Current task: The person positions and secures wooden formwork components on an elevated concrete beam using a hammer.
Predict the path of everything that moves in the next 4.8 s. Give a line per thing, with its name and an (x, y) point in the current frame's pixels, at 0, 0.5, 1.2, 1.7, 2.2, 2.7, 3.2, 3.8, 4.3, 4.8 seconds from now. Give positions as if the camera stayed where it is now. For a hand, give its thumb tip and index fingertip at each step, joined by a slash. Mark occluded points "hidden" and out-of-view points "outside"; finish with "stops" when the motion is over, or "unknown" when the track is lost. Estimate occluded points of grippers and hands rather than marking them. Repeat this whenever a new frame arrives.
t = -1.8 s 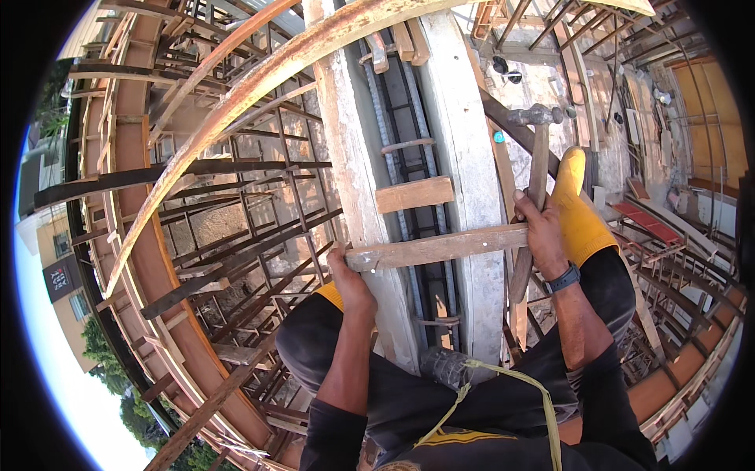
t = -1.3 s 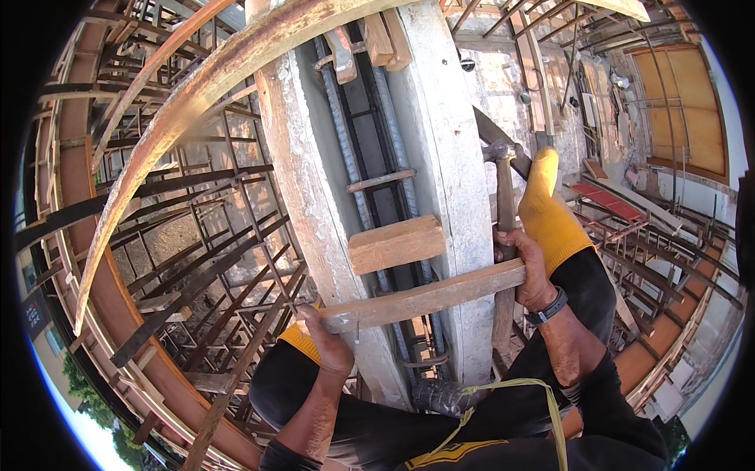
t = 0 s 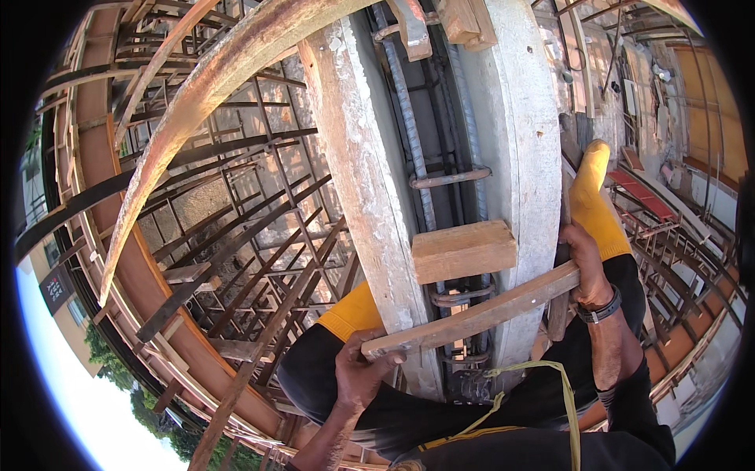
hammer with wooden handle: (565, 230) (565, 214) (560, 228) (559, 219) (555, 215) (665, 345) (585, 337) (589, 344) (594, 336) (552, 303)
wooden batten with nails: (474, 319) (479, 308) (482, 305) (479, 304) (475, 300) (461, 286) (455, 281) (464, 286) (470, 280) (476, 277)
left hand: (396, 351)/(381, 337) (400, 343)/(369, 320) (403, 334)/(375, 304) (400, 337)/(361, 308) (377, 335)/(367, 308) (384, 327)/(377, 301) (379, 325)/(368, 305) (376, 324)/(364, 304) (383, 322)/(370, 304) (393, 313)/(372, 296)
right hand: (558, 229)/(549, 226) (562, 236)/(555, 236) (553, 227)/(544, 234) (556, 230)/(547, 236) (549, 225)/(535, 233) (673, 337)/(652, 336) (602, 342)/(582, 355) (587, 349)/(571, 363) (593, 341)/(578, 348) (545, 294)/(553, 281)

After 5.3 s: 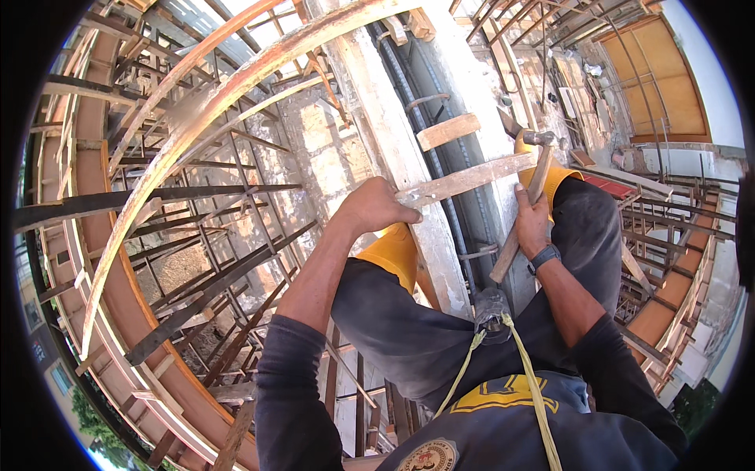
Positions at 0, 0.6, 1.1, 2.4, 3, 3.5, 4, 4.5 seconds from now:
hammer with wooden handle: (533, 194) (528, 195) (534, 203) (527, 195) (520, 200) (522, 194) (525, 192) (605, 189)
wooden batten with nails: (462, 181) (463, 180) (463, 213) (461, 190) (456, 194) (458, 190) stops
left hand: (415, 219)/(386, 215) (406, 220)/(386, 218) (401, 249)/(388, 243) (416, 233)/(381, 230) (420, 222)/(370, 220) (425, 221)/(361, 174) (425, 221)/(378, 211) (423, 222)/(377, 213)
right hand: (518, 185)/(524, 184) (516, 186)/(520, 190) (518, 204)/(519, 207) (514, 192)/(515, 196) (506, 199)/(515, 201) (511, 193)/(515, 194) (518, 187)/(516, 196) (610, 172)/(599, 185)

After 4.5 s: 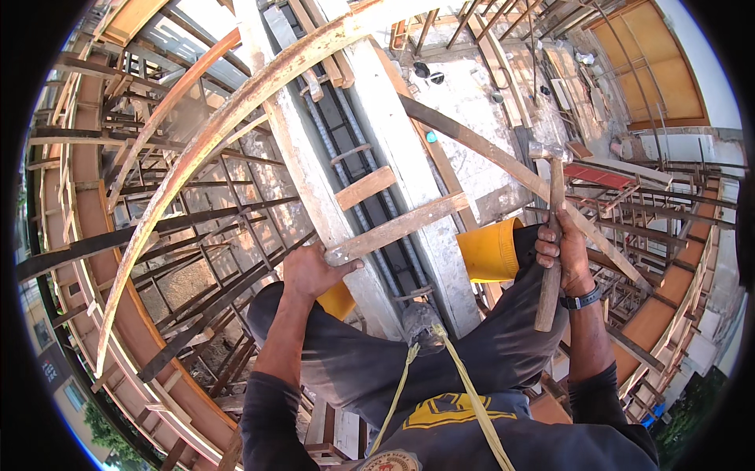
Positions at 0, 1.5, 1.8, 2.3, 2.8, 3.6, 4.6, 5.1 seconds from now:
hammer with wooden handle: (556, 224) (513, 250) (514, 237) (562, 264) (564, 247) (552, 251) (520, 272) (362, 206)
wooden batten with nails: (398, 228) (396, 226) (399, 221) (409, 206) (395, 214) (396, 219) (401, 218) (392, 223)
left hand: (360, 268)/(322, 259) (321, 245)/(336, 249) (329, 232)/(343, 247) (338, 224)/(352, 233) (329, 230)/(343, 235) (315, 241)/(336, 253) (319, 237)/(337, 229) (316, 239)/(334, 238)
right hand: (563, 204)/(548, 220) (504, 244)/(504, 255) (501, 245)/(501, 240) (553, 286)/(556, 261) (549, 251)/(554, 251) (541, 262)/(550, 269) (514, 295)/(519, 290) (383, 227)/(393, 193)

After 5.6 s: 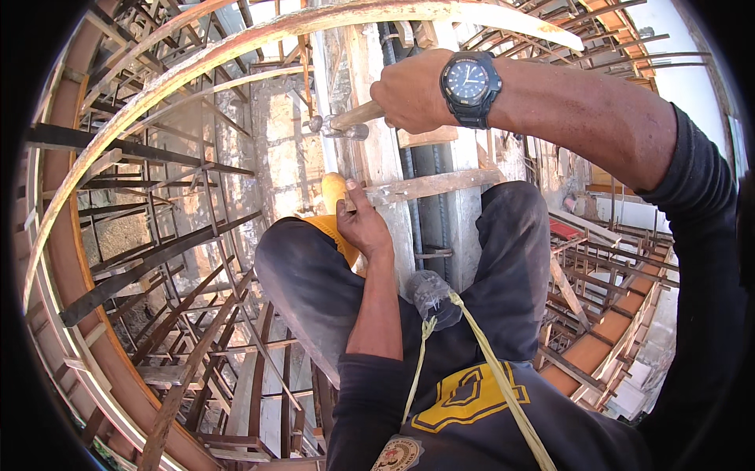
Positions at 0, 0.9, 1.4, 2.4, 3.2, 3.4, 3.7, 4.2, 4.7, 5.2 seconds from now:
hammer with wooden handle: (372, 112) (343, 76) (291, 71) hidden (547, 185) (538, 185) (536, 180) (538, 183) (542, 183) (517, 205)
wooden batten with nails: (427, 185) (433, 187) (429, 182) (433, 198) (434, 178) (429, 181) (431, 178) (443, 181) (441, 174) (434, 177)
left hand: (348, 179)/(358, 182) (346, 192)/(358, 196) (347, 176)/(360, 191) (352, 156)/(349, 171) (340, 175)/(351, 187) (334, 179)/(339, 181) (337, 174)/(334, 180) (342, 163)/(336, 174) (360, 150)/(344, 171) (358, 159)/(336, 182)
right hand: (398, 120)/(407, 102) (379, 80)/(379, 60) (325, 57)/(343, 42) (547, 156)/(551, 160) (541, 204)/(539, 202) (536, 201)/(535, 202) (531, 198)/(531, 201) (532, 201)/(535, 207) (542, 199)/(547, 209) (519, 190)/(505, 205)

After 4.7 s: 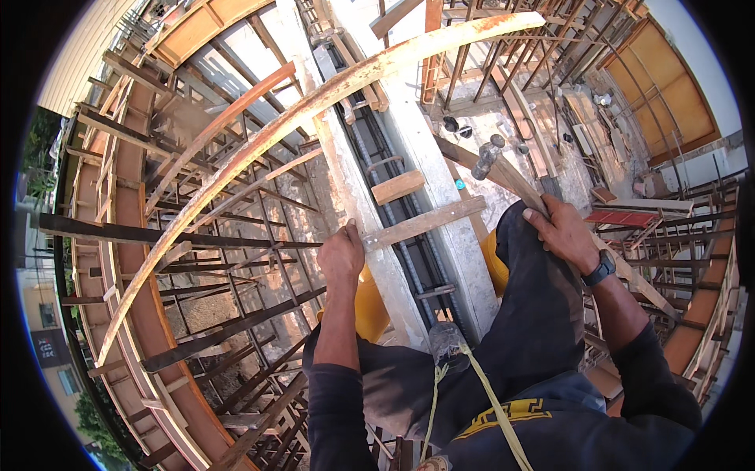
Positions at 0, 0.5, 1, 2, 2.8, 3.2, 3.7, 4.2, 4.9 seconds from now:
hammer with wooden handle: (527, 194) (502, 228) (506, 230) (500, 190) (499, 208) (495, 211) (494, 216) (477, 156) (478, 210)
wooden batten with nails: (422, 223) (424, 226) (424, 226) (429, 239) (427, 239) (417, 235) stops
short wooden block: (398, 187) (398, 187) (398, 187) (398, 187) (398, 187) (382, 169) (398, 209) (399, 184) (399, 184)
left hand: (351, 222)/(350, 240) (355, 229)/(347, 251) (357, 227)/(346, 252) (366, 253)/(354, 280) (362, 255)/(359, 277) (378, 187)/(364, 163) (387, 240)/(389, 208) (329, 199)/(348, 199) (328, 205)/(343, 204)
right hand: (528, 213)/(545, 219) (498, 213)/(492, 233) (490, 222)/(493, 230) (500, 181)/(491, 200) (489, 199)/(495, 223) (488, 202)/(492, 226) (487, 205)/(489, 227) (462, 154)/(468, 160) (452, 167)/(444, 182)

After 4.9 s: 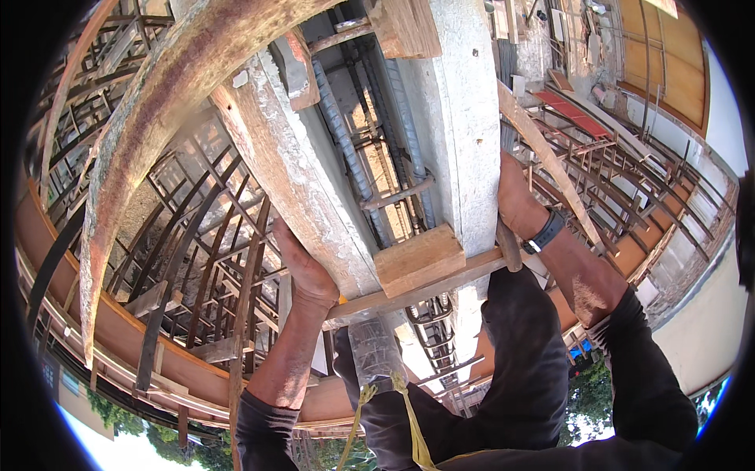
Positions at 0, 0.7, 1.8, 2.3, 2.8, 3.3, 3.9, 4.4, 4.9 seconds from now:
hammer with wooden handle: (505, 230) (506, 236) (495, 265) (482, 258) (470, 249) (475, 245) (484, 247) (484, 280) (473, 282)
left hand: (278, 213)/(296, 185) (307, 169)/(284, 168) (481, 149)/(479, 126) (478, 146)/(477, 126) (468, 143)/(460, 117) (464, 139)/(459, 118) (470, 139)/(456, 123) (474, 134)/(457, 122) (468, 133)/(449, 121)
right hand: (486, 139)/(459, 143) (483, 152)/(473, 137) (483, 265)/(476, 268) (466, 263)/(469, 266) (460, 260)/(462, 264) (462, 262)/(465, 265) (465, 261)/(468, 266) (474, 286)/(475, 288) (464, 287)/(463, 296)

